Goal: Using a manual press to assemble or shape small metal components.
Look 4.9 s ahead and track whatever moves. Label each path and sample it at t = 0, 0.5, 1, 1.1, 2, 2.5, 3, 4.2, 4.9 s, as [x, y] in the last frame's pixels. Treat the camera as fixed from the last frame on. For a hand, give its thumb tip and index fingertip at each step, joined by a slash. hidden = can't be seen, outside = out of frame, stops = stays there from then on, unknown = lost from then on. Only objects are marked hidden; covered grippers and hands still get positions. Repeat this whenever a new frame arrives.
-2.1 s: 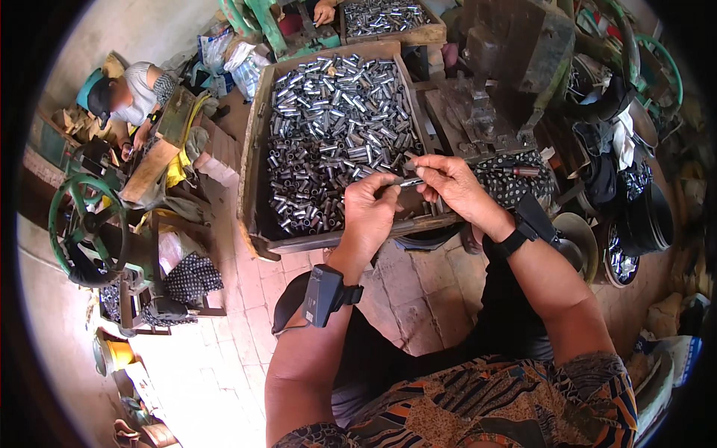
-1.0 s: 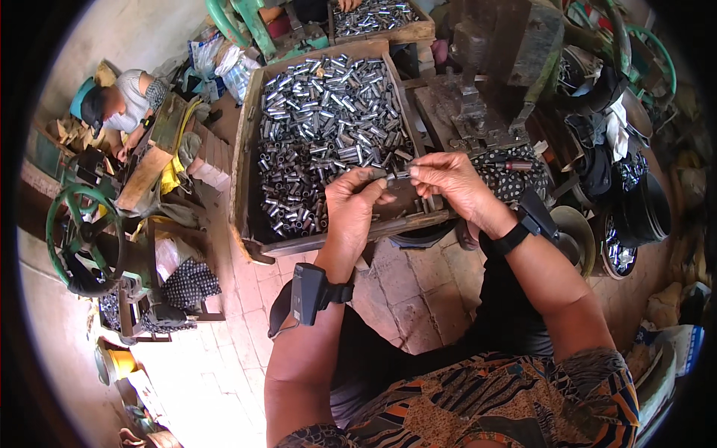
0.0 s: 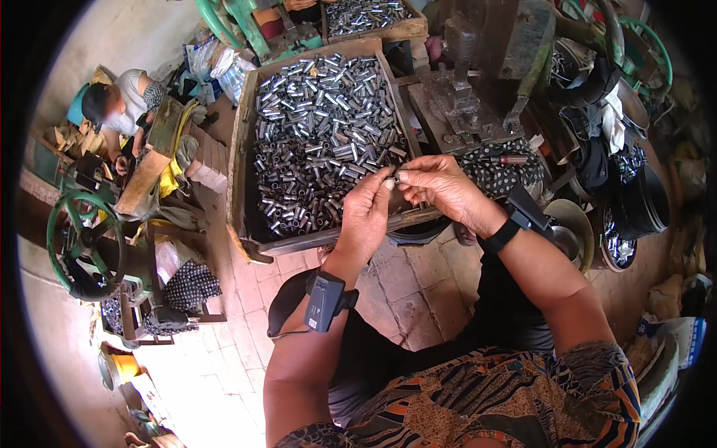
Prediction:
small steel sleeve: [395, 179] [401, 185] [395, 179] [395, 179] [324, 186] hidden hidden hidden hidden
left hand: [391, 185]/[393, 174] [398, 189]/[399, 167] [382, 182]/[386, 177] [385, 184]/[389, 178] [310, 161]/[325, 162] [363, 198]/[366, 195] [370, 202]/[371, 197] [379, 180]/[377, 176] [371, 175]/[371, 173]
right hand: [407, 173]/[403, 173] [409, 176]/[406, 178] [409, 172]/[404, 172] [407, 174]/[403, 173] [389, 175]/[385, 169] [384, 178]/[381, 175] [384, 179]/[372, 170] [399, 162]/[393, 148] [397, 160]/[398, 162]

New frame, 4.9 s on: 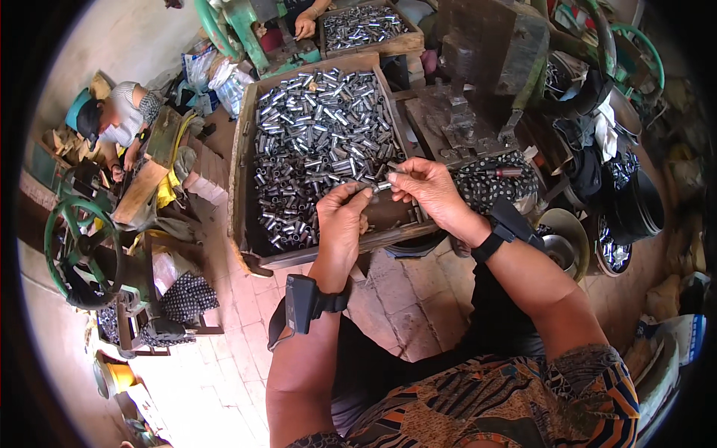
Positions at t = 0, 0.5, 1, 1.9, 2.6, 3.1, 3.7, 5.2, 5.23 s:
press handwheel with black-wrapped rim: [586, 58] [586, 58] [586, 58] [586, 58] [586, 58] [586, 58] [586, 58] [597, 68] [597, 67]
small steel sleeve: [381, 187] [385, 188] [386, 193] [393, 190] [399, 192] [406, 186] [410, 179] [429, 113] [431, 113]
left hand: [369, 190]/[369, 188] [373, 186]/[374, 188] [376, 188]/[377, 192] [377, 184]/[382, 189] [385, 191]/[389, 188] [395, 187]/[395, 185] [403, 179]/[404, 178] [436, 114]/[434, 112] [437, 114]/[436, 113]
right hand: [394, 175]/[395, 177] [397, 175]/[401, 182] [396, 184]/[402, 189] [402, 179]/[404, 186] [408, 177]/[409, 184] [414, 173]/[414, 180] [567, 126]/[575, 109] [578, 81]/[578, 84] [574, 91]/[575, 92]

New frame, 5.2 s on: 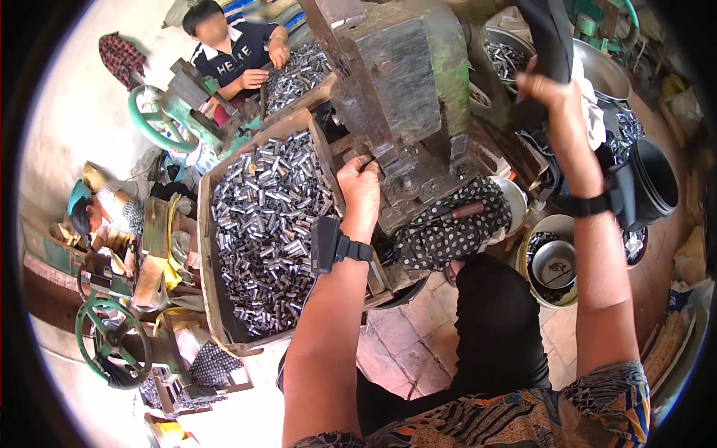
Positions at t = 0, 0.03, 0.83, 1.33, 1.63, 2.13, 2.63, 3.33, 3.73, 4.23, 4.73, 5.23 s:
press handwheel with black-wrapped rim: [536, 50] [537, 48] [537, 51] [527, 74] [537, 61] [534, 64] [489, 61] stops
small steel sleeve: hidden hidden [361, 213] [369, 161] [371, 161] [369, 168] hidden hidden hidden hidden hidden hidden
small steel sleeve: hidden hidden hidden hidden hidden hidden hidden hidden hidden [339, 245] [330, 256] [328, 259]
left hand: [376, 162]/[375, 159] [377, 161]/[377, 160] [356, 198]/[357, 192] [364, 166]/[359, 158] [375, 160]/[372, 154] [367, 173]/[364, 167] [309, 250]/[311, 245] [333, 277]/[331, 264] [327, 280]/[331, 268] [329, 276]/[331, 267] [320, 266]/[319, 261] [317, 263]/[316, 259]
right hand: [524, 72]/[528, 73] [524, 88]/[527, 85] [521, 82]/[523, 78] [524, 16]/[525, 20] [526, 44]/[525, 44] [521, 76]/[525, 69] [499, 154]/[499, 137] [345, 245]/[333, 242] [349, 247]/[341, 245] [340, 253]/[335, 239] [338, 245]/[339, 237] [338, 254]/[337, 248]

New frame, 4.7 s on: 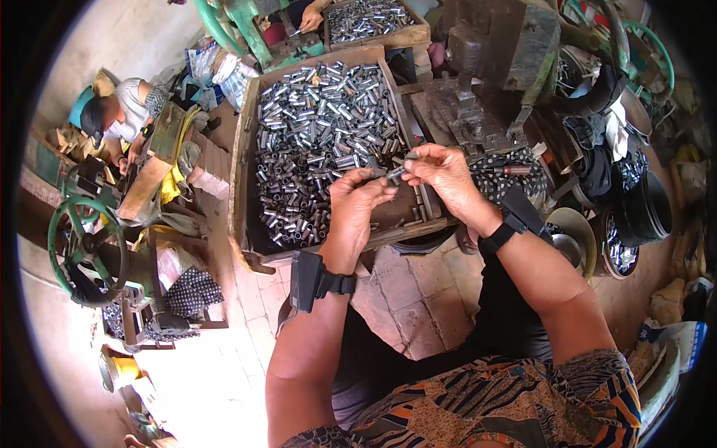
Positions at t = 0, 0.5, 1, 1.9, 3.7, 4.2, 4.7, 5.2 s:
left hand: [382, 180]/[382, 175] [380, 176]/[380, 173] [382, 178]/[383, 176] [390, 178]/[392, 176] [354, 205]/[347, 202] [353, 200]/[347, 193] [379, 194]/[377, 186] [379, 186]/[378, 184]
right hand: [409, 163]/[409, 157] [409, 170]/[409, 164] [414, 172]/[411, 166] [416, 170]/[412, 164] [388, 195]/[382, 188] [385, 189]/[382, 177] [397, 167]/[400, 167] [398, 192]/[393, 179]

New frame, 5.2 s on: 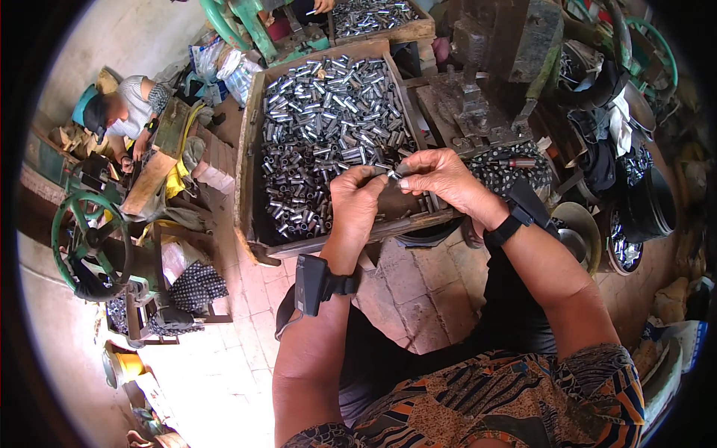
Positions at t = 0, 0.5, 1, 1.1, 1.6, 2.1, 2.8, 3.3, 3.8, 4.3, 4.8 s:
small steel sleeve: [395, 176] [406, 170] [402, 167] [404, 168] [409, 173] [414, 176] [418, 175] [421, 168] [417, 164] [436, 117] [444, 103]
left hand: [385, 177]/[384, 174] [392, 174]/[393, 173] [391, 170]/[390, 171] [392, 171]/[391, 170] [398, 172]/[397, 173] [407, 176]/[406, 177] [410, 174]/[409, 173] [413, 170]/[413, 167] [409, 163]/[411, 158] [429, 120]/[431, 117] [442, 104]/[438, 98]
right hand: [404, 183]/[399, 170] [412, 168]/[408, 156] [418, 158]/[420, 156] [419, 158]/[421, 156] [422, 163]/[421, 162] [421, 165]/[420, 167] [427, 165]/[422, 167] [483, 129]/[482, 120] [621, 107]/[643, 97] [581, 88]/[585, 85] [605, 37]/[602, 34]

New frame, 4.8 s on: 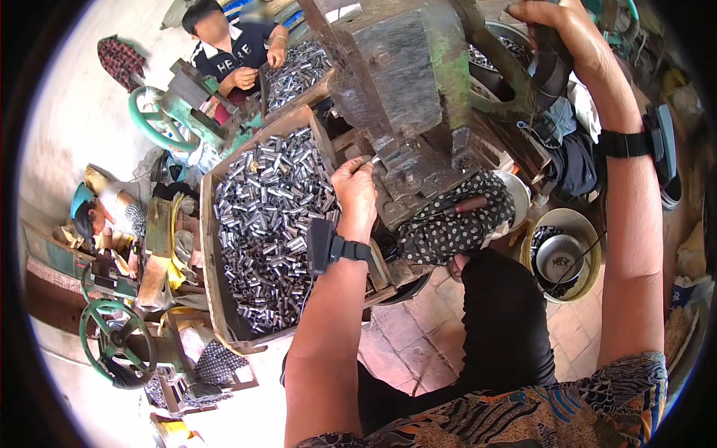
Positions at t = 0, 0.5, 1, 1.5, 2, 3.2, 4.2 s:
press handwheel with black-wrapped rim: [531, 54] [536, 46] [537, 54] [535, 54] [537, 60] [508, 50] [508, 50]
small steel sleeve: hidden hidden [341, 208] [369, 174] [372, 159] hidden hidden
left hand: [371, 163]/[366, 156] [374, 158]/[372, 156] [336, 188]/[338, 185] [363, 179]/[360, 173] [371, 161]/[363, 151] [313, 250]/[313, 241] [295, 258]/[291, 252]
right hand: [519, 7]/[517, 4] [521, 81]/[524, 73] [514, 93]/[517, 89] [524, 63]/[525, 59] [523, 20]/[528, 7] [482, 166]/[476, 145] [357, 241]/[351, 233]

